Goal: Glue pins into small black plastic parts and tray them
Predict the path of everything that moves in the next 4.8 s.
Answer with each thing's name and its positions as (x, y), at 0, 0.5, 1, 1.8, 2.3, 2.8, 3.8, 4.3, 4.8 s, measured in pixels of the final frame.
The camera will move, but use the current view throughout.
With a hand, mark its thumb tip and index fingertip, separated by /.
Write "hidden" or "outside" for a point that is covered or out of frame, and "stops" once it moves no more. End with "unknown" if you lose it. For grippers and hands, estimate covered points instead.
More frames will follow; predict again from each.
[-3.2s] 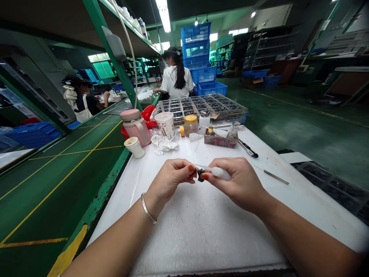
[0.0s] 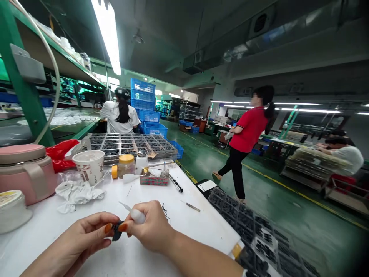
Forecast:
white glue bottle: (136, 215) (135, 224) (134, 217) (137, 213) (137, 213) (134, 216) (133, 224) (129, 230) (134, 213)
small black plastic part: (117, 230) (113, 243) (112, 236) (115, 228) (115, 227) (112, 233) (113, 245) (116, 234) (118, 224)
right hand: (116, 230)/(125, 232) (118, 235)/(123, 242) (112, 232)/(123, 238) (118, 226)/(122, 230) (116, 228)/(120, 231) (114, 226)/(122, 237) (110, 245)/(123, 245) (113, 250)/(122, 245) (110, 231)/(124, 228)

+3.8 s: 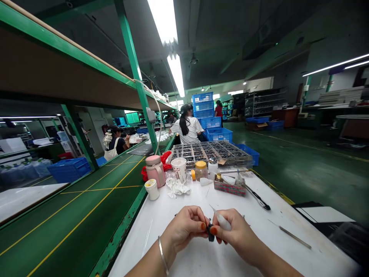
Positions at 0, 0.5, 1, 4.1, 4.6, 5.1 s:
white glue bottle: (223, 222) (219, 226) (222, 213) hidden hidden outside
small black plastic part: (210, 232) (210, 224) (210, 217) hidden hidden hidden
right hand: (209, 230)/(217, 236) (210, 236)/(216, 236) (207, 219)/(214, 222) unknown

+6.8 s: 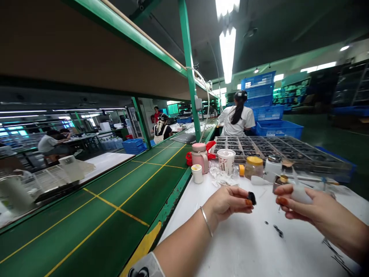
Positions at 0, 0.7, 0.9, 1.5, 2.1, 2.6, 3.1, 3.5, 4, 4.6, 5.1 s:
white glue bottle: hidden (289, 215) (293, 220) (304, 222) (288, 224) (286, 219) (296, 211) (339, 205) (318, 208) (309, 202) (309, 203)
small black plastic part: (251, 199) (261, 210) (262, 210) (256, 203) (261, 206) (263, 209) (261, 204) (264, 204) (267, 214) stops
left hand: (255, 206)/(253, 200) (261, 216)/(261, 210) (260, 216)/(261, 211) (261, 210)/(258, 206) (265, 214)/(259, 208) (268, 214)/(262, 210) (265, 209)/(259, 206) (266, 208)/(261, 205) (267, 217)/(266, 216) (267, 218)/(266, 216) unknown

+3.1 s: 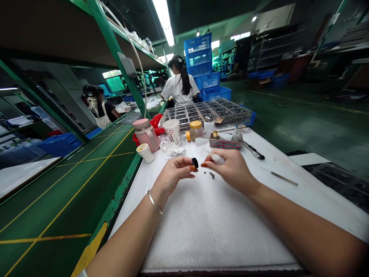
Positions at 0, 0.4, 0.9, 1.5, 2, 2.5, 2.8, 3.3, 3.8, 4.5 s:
white glue bottle: (217, 158) (241, 143) (228, 151) (222, 149) (223, 150) (223, 150) (223, 150) (224, 149) (216, 157) (215, 160)
small black plastic part: (195, 163) (197, 162) (200, 169) (199, 169) (200, 169) (200, 170) (200, 169) (199, 169) (196, 163) (202, 167)
left hand: (197, 167)/(195, 165) (197, 166)/(196, 163) (200, 172)/(200, 171) (200, 173)/(200, 171) unknown
right hand: (203, 162)/(209, 166) (228, 149)/(234, 151) (217, 153)/(220, 149) (212, 152)/(217, 153) (212, 152)/(217, 153) (212, 153)/(216, 153) (212, 154)/(217, 153) (214, 151)/(219, 152) (204, 166)/(208, 157) (203, 166)/(206, 162)

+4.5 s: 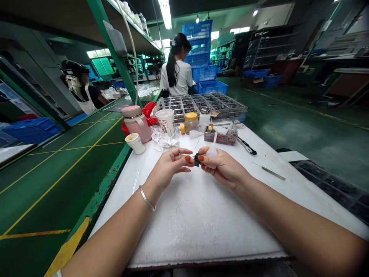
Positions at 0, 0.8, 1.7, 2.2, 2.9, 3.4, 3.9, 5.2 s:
white glue bottle: (212, 152) (216, 151) (223, 143) (223, 143) (217, 151) (216, 156) (213, 157) (215, 154)
small black plastic part: (197, 159) (199, 157) (207, 150) (206, 152) (200, 160) (198, 164) stops
tiny black plastic cap: (197, 166) (197, 166) hidden hidden hidden (188, 156) (192, 159) (196, 160)
left hand: (194, 158)/(193, 153) (195, 159)/(196, 156) (195, 165)/(199, 166) (188, 156)/(184, 155) (187, 153)/(187, 152) (189, 156)/(188, 154) (192, 158)/(190, 158) (197, 160)/(192, 158)
right hand: (198, 159)/(201, 154) (199, 153)/(205, 160) (207, 145)/(211, 151) (205, 147)/(211, 154) (199, 158)/(205, 164) (197, 162)/(203, 169) (199, 163)/(202, 170) (196, 161)/(204, 167)

